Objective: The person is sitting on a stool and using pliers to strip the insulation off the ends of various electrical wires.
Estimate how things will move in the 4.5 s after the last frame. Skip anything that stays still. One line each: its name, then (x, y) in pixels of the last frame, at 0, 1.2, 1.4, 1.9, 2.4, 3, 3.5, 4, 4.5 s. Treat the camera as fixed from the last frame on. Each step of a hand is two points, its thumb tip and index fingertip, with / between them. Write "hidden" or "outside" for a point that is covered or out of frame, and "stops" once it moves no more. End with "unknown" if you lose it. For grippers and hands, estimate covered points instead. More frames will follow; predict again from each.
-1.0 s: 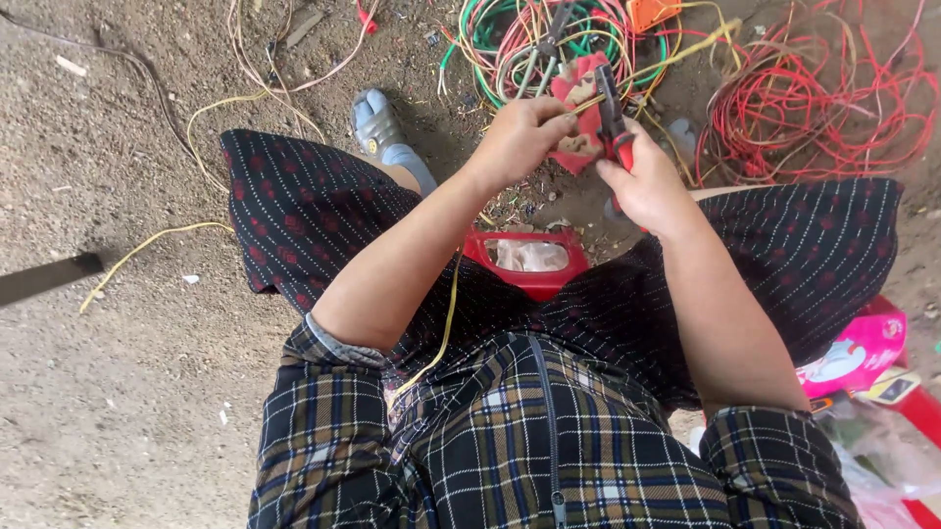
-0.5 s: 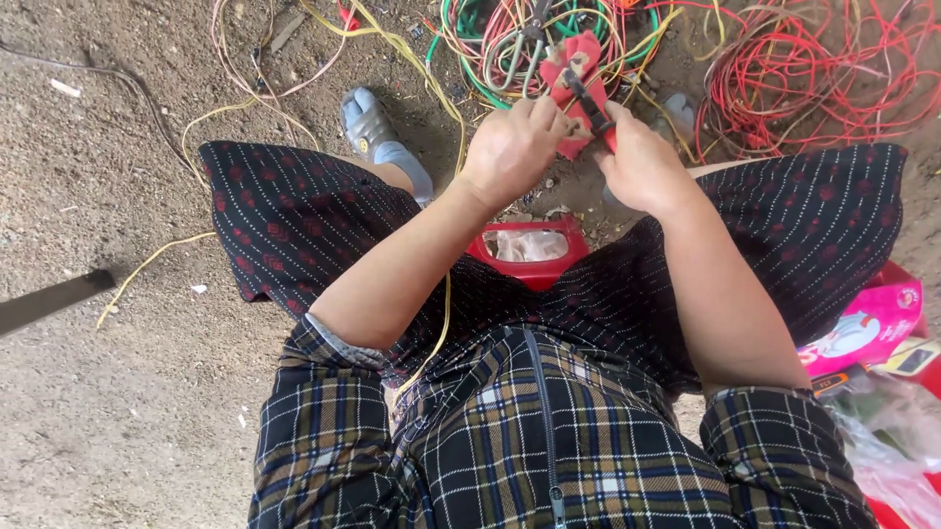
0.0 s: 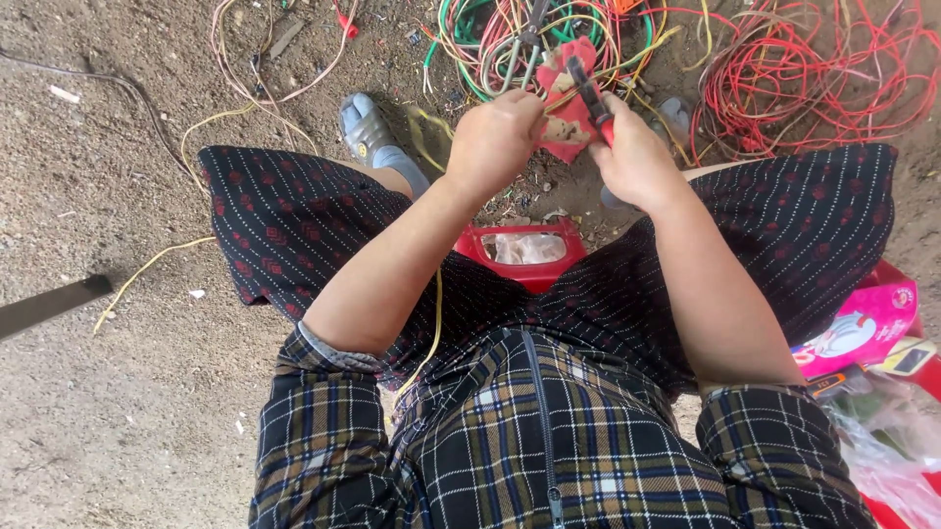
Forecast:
red-and-black-handled pliers: (595, 109) (575, 135) (600, 106) (670, 72) (707, 52) (682, 70) (662, 91) (685, 111) (613, 117)
long yellow wire: (544, 106) (512, 76) (538, 144) (461, 153) (333, 195) (297, 236) (391, 184) (449, 97) (471, 189)
left hand: (540, 115)/(529, 132) (490, 78)/(530, 65) (514, 125)/(553, 135) (398, 153)/(433, 160) (240, 246)/(270, 256) (192, 342)/(172, 306) (459, 151)/(459, 126) (438, 85)/(444, 84) (456, 193)/(464, 215)
right hand: (592, 143)/(601, 98) (577, 162)/(570, 121) (570, 136)/(570, 110) (638, 85)/(644, 69) (681, 71)/(693, 35) (653, 99)/(653, 75) (631, 124)/(638, 95) (638, 153)/(642, 111) (596, 150)/(593, 106)

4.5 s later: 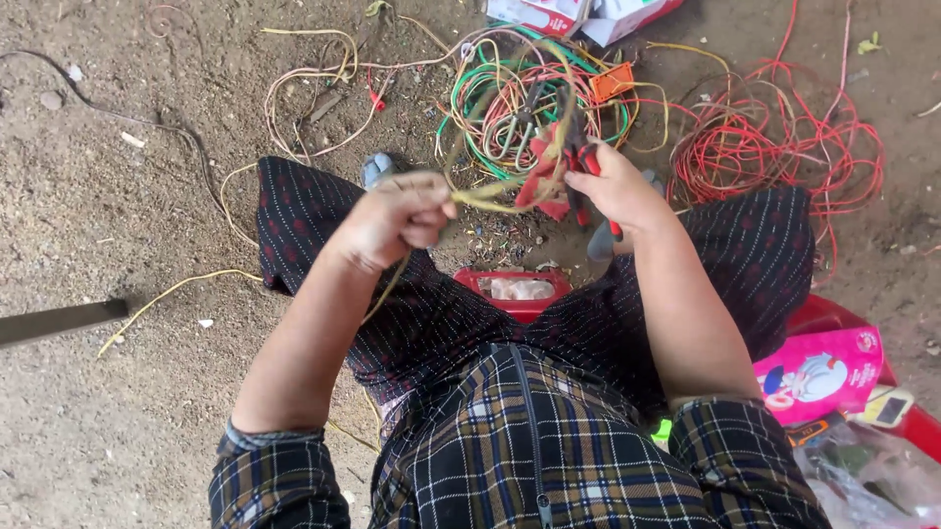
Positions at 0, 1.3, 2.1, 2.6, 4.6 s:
red-and-black-handled pliers: (578, 151) (567, 169) (604, 119) (559, 158) (638, 95)
long yellow wire: (463, 197) (423, 280) (328, 179) (420, 42) (514, 183)
left hand: (450, 190)/(455, 207) (368, 128)/(367, 114) (291, 40)/(316, 60) (393, 53)/(409, 54) (396, 34)/outside
right hand: (565, 176)/(563, 144) (559, 197)/(548, 179) (587, 144)/(596, 121) (551, 181)/(547, 162) (610, 128)/(609, 85)

